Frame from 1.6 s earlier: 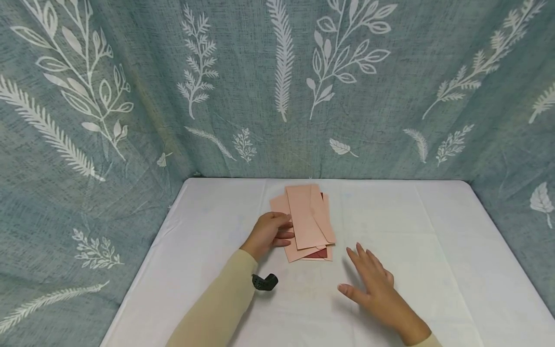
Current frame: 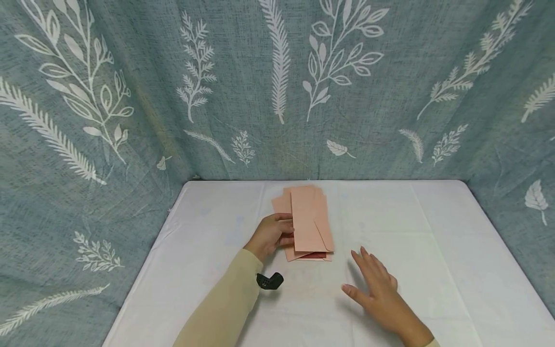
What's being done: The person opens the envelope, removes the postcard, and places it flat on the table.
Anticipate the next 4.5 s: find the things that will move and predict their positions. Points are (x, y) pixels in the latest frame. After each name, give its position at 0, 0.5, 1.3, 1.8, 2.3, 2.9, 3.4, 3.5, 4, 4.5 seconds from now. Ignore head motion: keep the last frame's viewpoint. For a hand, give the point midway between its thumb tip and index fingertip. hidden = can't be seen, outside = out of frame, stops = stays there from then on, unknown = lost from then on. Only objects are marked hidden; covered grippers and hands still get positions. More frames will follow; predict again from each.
pink envelope: (312, 220) (316, 229) (330, 272) (330, 281) stops
left hand: (283, 220) (287, 229) (300, 271) (299, 281) (309, 271) unknown
right hand: (334, 263) (336, 264) (336, 268) (335, 270) (332, 272) (325, 274) (321, 278) stops

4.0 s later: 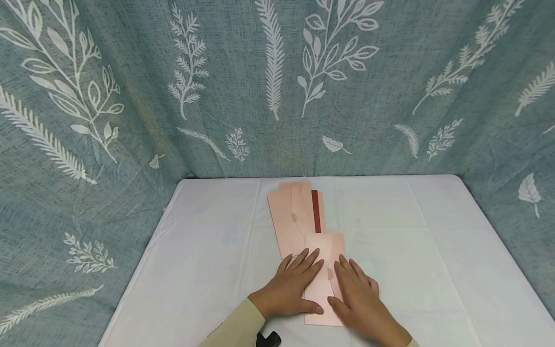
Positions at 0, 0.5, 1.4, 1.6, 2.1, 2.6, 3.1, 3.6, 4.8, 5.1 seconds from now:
right hand: (319, 276) (320, 275) (320, 277) (321, 277) (324, 273) (326, 269) (329, 268) (334, 266) (344, 270) unknown

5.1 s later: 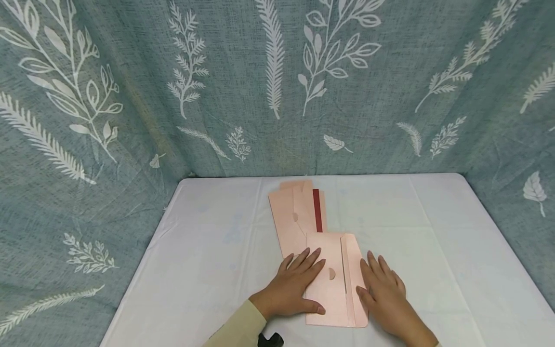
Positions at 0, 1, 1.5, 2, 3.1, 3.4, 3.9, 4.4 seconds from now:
left hand: (314, 279) (324, 276) (329, 276) (327, 275) (324, 273) stops

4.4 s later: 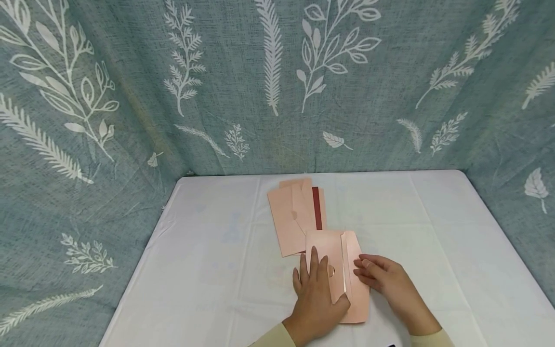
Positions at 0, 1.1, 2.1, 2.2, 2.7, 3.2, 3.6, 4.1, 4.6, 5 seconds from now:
green postcard with white text: hidden hidden hidden (344, 263) (345, 262) (348, 263) (350, 263) (353, 262) (358, 261) (360, 261)
right hand: (347, 255) (337, 251) (330, 254) (331, 254) (332, 255) (336, 254) (340, 254) (348, 253) (354, 251) (357, 251)

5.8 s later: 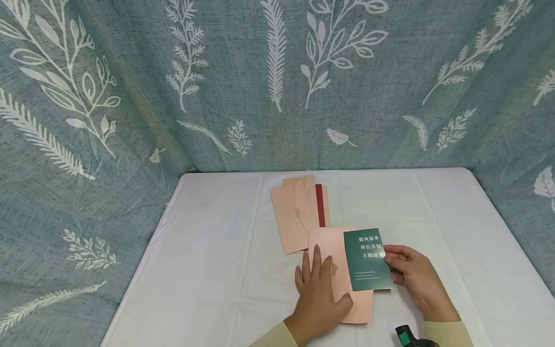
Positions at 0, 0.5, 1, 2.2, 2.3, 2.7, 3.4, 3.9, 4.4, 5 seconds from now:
green postcard with white text: (368, 259) (376, 257) (384, 255) (402, 256) stops
right hand: (370, 250) (376, 248) (385, 246) (405, 247) (406, 247) (409, 245) (412, 245) (380, 242) (345, 250) (334, 262)

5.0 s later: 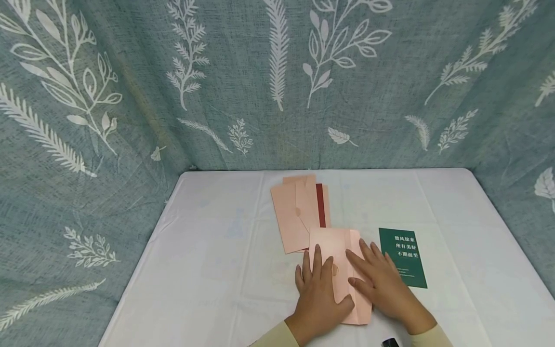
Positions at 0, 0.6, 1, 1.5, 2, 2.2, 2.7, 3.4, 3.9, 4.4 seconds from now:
left hand: (328, 271) (329, 272) (330, 270) (327, 265) (319, 257) (315, 250) (298, 237) (271, 222) (250, 216) (244, 216)

